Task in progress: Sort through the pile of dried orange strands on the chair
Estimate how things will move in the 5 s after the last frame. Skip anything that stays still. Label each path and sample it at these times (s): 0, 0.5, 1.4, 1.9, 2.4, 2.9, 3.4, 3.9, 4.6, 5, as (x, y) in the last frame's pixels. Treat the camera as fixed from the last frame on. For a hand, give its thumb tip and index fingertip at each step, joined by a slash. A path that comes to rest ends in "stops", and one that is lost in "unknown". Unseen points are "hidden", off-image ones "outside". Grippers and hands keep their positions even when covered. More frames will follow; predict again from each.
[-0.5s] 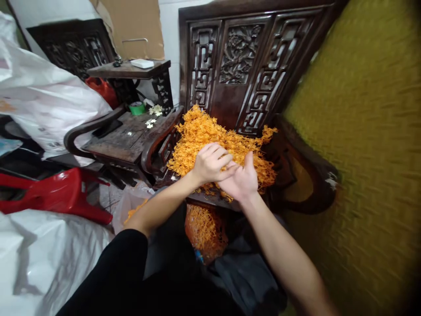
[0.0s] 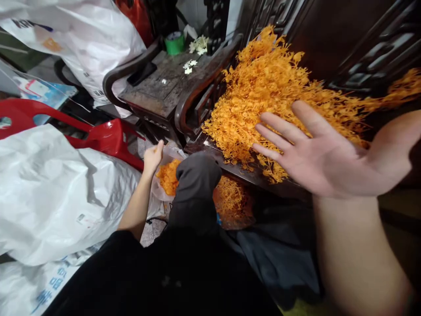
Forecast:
orange branching stem: hidden hidden hidden hidden hidden hidden (302, 46) (287, 74) (342, 110) (299, 115)
right hand: outside/(287, 147) outside/(335, 95) unknown

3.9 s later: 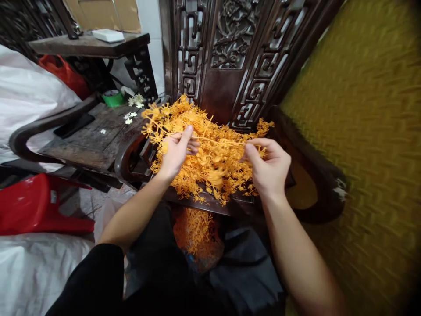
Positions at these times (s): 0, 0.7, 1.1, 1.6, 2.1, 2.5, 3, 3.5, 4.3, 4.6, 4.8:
orange branching stem: (194, 139) (229, 161) (210, 165) (213, 163) (214, 164) (210, 159) (206, 162) (201, 161) (195, 163) (215, 168) (203, 189)
handful of small orange leaves: hidden hidden hidden hidden hidden hidden hidden (241, 157) (279, 161) (272, 159) (269, 158)
left hand: (193, 127)/(199, 144) (229, 159)/(225, 168) (205, 132)/(214, 136) (206, 139)/(208, 140) (215, 150)/(211, 156) (212, 142)/(209, 141) (217, 152)/(214, 148) (206, 145)/(204, 143) (193, 138)/(191, 152) (216, 159)/(212, 173) (209, 156)/(201, 172)
right hand: (243, 147)/(242, 146) (250, 146)/(262, 134) (210, 167)/(209, 156) (231, 152)/(227, 145) (223, 153)/(223, 159) (267, 150)/(267, 152) (214, 153)/(216, 162) (229, 154)/(234, 158) (275, 139)/(270, 145) (243, 143)/(239, 154) (264, 138)/(264, 147)

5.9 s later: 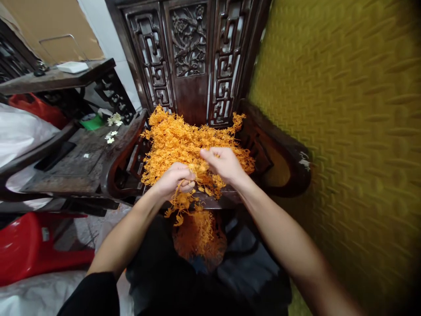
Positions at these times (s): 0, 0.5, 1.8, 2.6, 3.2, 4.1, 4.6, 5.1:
orange branching stem: (187, 189) (186, 192) (185, 167) (195, 166) (159, 150) (177, 171) (189, 178) (193, 182)
handful of small orange leaves: (216, 155) (235, 143) hidden hidden hidden hidden hidden hidden
left hand: (195, 178)/(181, 185) (197, 181)/(182, 187) (158, 137)/(166, 155) (204, 163)/(197, 161) (171, 142)/(169, 147) (187, 152)/(187, 152) (202, 160)/(196, 172) (208, 168)/(201, 182)
right hand: (207, 146)/(217, 161) (226, 132)/(229, 148) (193, 159)/(197, 176) (208, 145)/(210, 158) (213, 145)/(218, 156) (220, 139)/(224, 151) (202, 148)/(202, 149) (209, 142)/(207, 145)

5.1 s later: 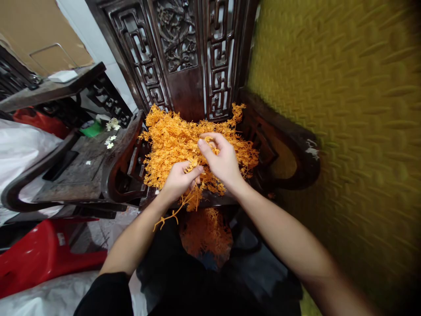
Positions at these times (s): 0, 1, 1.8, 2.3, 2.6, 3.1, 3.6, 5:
orange branching stem: (191, 183) (175, 186) (181, 183) (190, 211) (193, 216) (181, 194) (179, 174) (181, 168)
handful of small orange leaves: hidden (247, 128) (224, 150) (236, 149) (242, 148) (197, 172) (201, 165) hidden
left hand: (205, 166)/(199, 181) (197, 169)/(192, 179) (199, 163)/(194, 175) (213, 202)/(202, 208) (212, 208)/(202, 212) (187, 176)/(189, 182) (180, 169)/(181, 176) (181, 160)/(182, 158)
right hand: (203, 139)/(202, 142) (238, 115)/(238, 130) (217, 141)/(216, 142) unknown

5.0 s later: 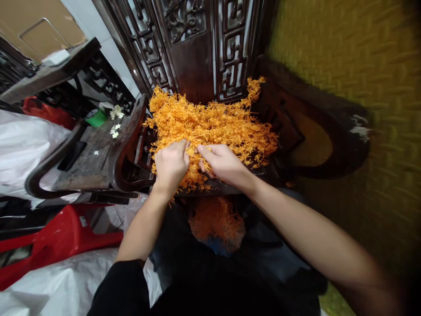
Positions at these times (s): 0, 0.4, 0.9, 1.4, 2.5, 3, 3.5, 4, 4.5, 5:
orange branching stem: (187, 156) (160, 154) (114, 142) (104, 159) hidden hidden hidden hidden hidden hidden
handful of small orange leaves: hidden (207, 154) (221, 147) (192, 172) (229, 140) (258, 121) (293, 98) (209, 149) (226, 138) hidden
orange branching stem: hidden hidden hidden hidden (191, 156) (184, 154) (166, 147) (175, 144) (169, 143) (197, 162)
left hand: (188, 148)/(189, 145) (165, 134)/(167, 139) (93, 121)/(118, 137) (79, 154)/(129, 155) (188, 138)/(181, 141) (193, 143)/(183, 148) (186, 147)/(170, 154) (190, 141)/(179, 149) (185, 141)/(177, 135) (201, 154)/(198, 136)
right hand: (195, 146)/(201, 166) (198, 149)/(201, 161) (211, 126)/(203, 132) (176, 152)/(176, 167) (219, 114)/(216, 122) (202, 128)/(203, 135) (263, 90)/(260, 101) (189, 147)/(194, 155) (212, 136)/(207, 133) (197, 137)/(193, 142)

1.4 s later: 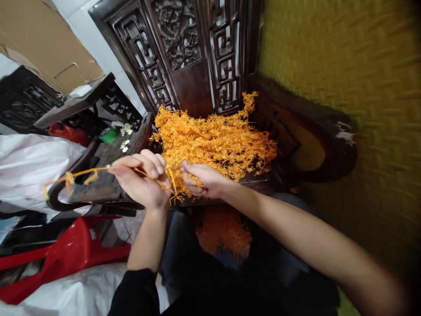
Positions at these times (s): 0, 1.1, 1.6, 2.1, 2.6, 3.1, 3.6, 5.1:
handful of small orange leaves: (195, 180) (225, 151) (249, 133) (277, 113) (209, 159) (223, 148) hidden (240, 133)
orange branching stem: hidden (193, 165) (187, 164) (171, 158) (178, 155) (174, 155) (199, 170) (198, 174)
left hand: (109, 167)/(142, 166) (190, 150)/(184, 152) (195, 154)/(186, 159) (188, 157)/(175, 165) (192, 153)/(182, 159) (187, 153)/(180, 147) (201, 163)/(198, 147) (200, 163)/(192, 167)
right hand: (180, 162)/(181, 176) (215, 129)/(214, 135) (201, 141)/(203, 146) (250, 108)/(250, 116) (191, 158)/(195, 165) (210, 148)/(206, 145) (197, 149)/(195, 153) (226, 123)/(231, 132)

